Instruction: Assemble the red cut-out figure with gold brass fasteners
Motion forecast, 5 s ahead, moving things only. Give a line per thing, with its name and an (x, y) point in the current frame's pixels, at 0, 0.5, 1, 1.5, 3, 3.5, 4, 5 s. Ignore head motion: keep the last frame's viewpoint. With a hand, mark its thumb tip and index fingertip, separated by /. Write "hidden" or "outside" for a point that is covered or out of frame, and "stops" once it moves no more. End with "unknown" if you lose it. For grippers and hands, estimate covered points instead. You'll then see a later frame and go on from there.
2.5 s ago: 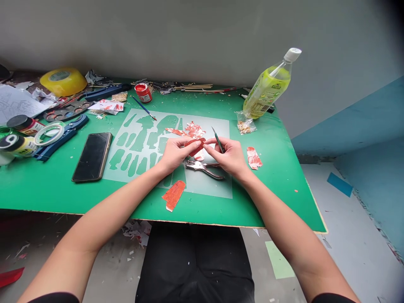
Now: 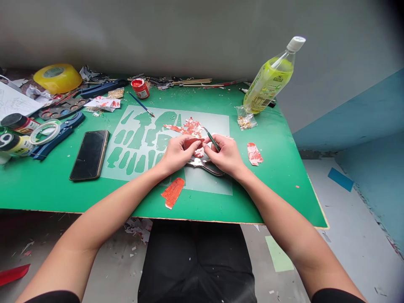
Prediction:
small red cut-out piece with white back: (194, 143) (194, 143) (194, 144) (194, 146) (193, 152) (197, 147) (186, 145) (186, 142)
green craft knife: (213, 141) (214, 141) (213, 141) (214, 140) (217, 144) (329, 111) outside (255, 148)
left hand: (202, 142)/(203, 142) (203, 143)/(202, 145) (204, 146)/(201, 145) (203, 145)/(197, 151) (202, 152)/(198, 155) (199, 143)/(200, 148) (196, 135)/(195, 140) (192, 132)/(196, 134)
right hand: (203, 146)/(204, 147) (203, 146)/(204, 148) (202, 147)/(204, 151) (202, 145)/(204, 148) (202, 149)/(205, 152) (314, 111)/(313, 125) outside (246, 154)/(249, 158)

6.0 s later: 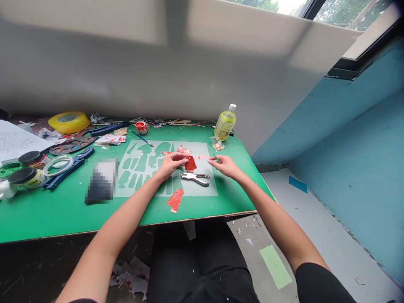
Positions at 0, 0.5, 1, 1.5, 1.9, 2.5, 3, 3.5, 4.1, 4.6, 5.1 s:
small red cut-out piece with white back: (190, 163) (197, 158) (200, 157) (202, 157) stops
green craft knife: (216, 160) (207, 152) (201, 156) (200, 157) (207, 158) stops
metal hole punch pliers: (194, 178) (194, 178) (194, 178) (194, 178) (195, 180) (210, 176) (214, 158) (198, 166) (201, 164) stops
red cut-out figure with brass fasteners: (185, 152) (185, 152) (185, 152) (185, 154) (187, 162) (189, 153) (163, 117) (170, 178) (173, 180) (176, 166) (176, 159)
left hand: (190, 160)/(187, 157) (185, 156)/(184, 154) (187, 168)/(191, 161) (191, 169)/(188, 164) (186, 171)/(186, 164) (191, 158)/(188, 151) (177, 115)/(164, 112) (179, 175)/(177, 169) (181, 179)/(181, 173) (178, 162)/(174, 162) (191, 166)/(188, 173)
right hand: (207, 160)/(209, 163) (198, 154)/(202, 159) (200, 159)/(201, 158) (201, 159)/(199, 157) (208, 185)/(202, 178) (217, 180)/(217, 179) (219, 165)/(215, 164) (198, 159)/(202, 172) (194, 168)/(195, 171) (192, 166)/(196, 172) (189, 166)/(193, 172)

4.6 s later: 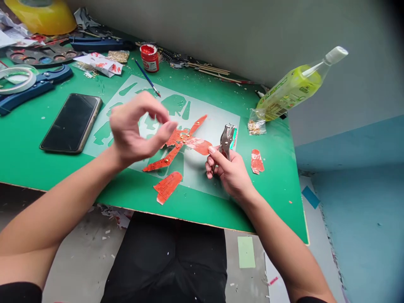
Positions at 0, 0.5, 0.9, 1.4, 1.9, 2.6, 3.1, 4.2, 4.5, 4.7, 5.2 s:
metal hole punch pliers: (225, 145) (222, 146) (214, 153) (213, 154) (217, 142) (246, 151) (221, 144) (211, 154) (209, 155) stops
red cut-out figure with brass fasteners: (181, 140) (183, 128) (177, 112) (175, 118) (173, 117) (175, 115) (176, 118) (171, 114) (173, 115) (175, 118) (175, 121)
left hand: (186, 135)/(178, 132) (206, 148)/(198, 156) (195, 131)/(190, 141) (199, 136)/(187, 148) (195, 132)/(184, 143) (195, 134)/(183, 147) (193, 133)/(186, 144) (193, 133)/(183, 144) (193, 133)/(186, 142) (195, 139)/(187, 149) (199, 143)/(188, 157)
right hand: (208, 147)/(210, 158) (203, 147)/(205, 156) (225, 140)/(205, 162) (223, 140)/(206, 168) (214, 147)/(206, 157) (217, 151)/(224, 151) (216, 152)/(207, 160) (212, 148)/(205, 168) stops

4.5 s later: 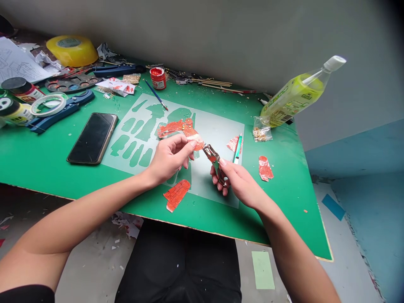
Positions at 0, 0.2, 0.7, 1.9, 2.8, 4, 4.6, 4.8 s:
metal hole punch pliers: (215, 163) (214, 166) (216, 165) (216, 164) (216, 163) (218, 164) (222, 174) (221, 172)
red cut-out figure with brass fasteners: (181, 128) (183, 130) (182, 133) (190, 137) (188, 137) (192, 135) (189, 137) (185, 136)
left hand: (199, 143)/(193, 152) (201, 149)/(193, 158) (205, 153)/(195, 165) (208, 154)/(200, 167) (207, 154)/(201, 168) (207, 156)/(204, 168) (209, 168)/(200, 179) (209, 167)/(202, 177)
right hand: (218, 158)/(212, 177) (216, 160)/(211, 178) (217, 157)/(211, 177) (221, 159)/(219, 180) (222, 161)/(220, 179) (229, 162)/(223, 176) (237, 168)/(224, 176) (237, 167)/(224, 175)

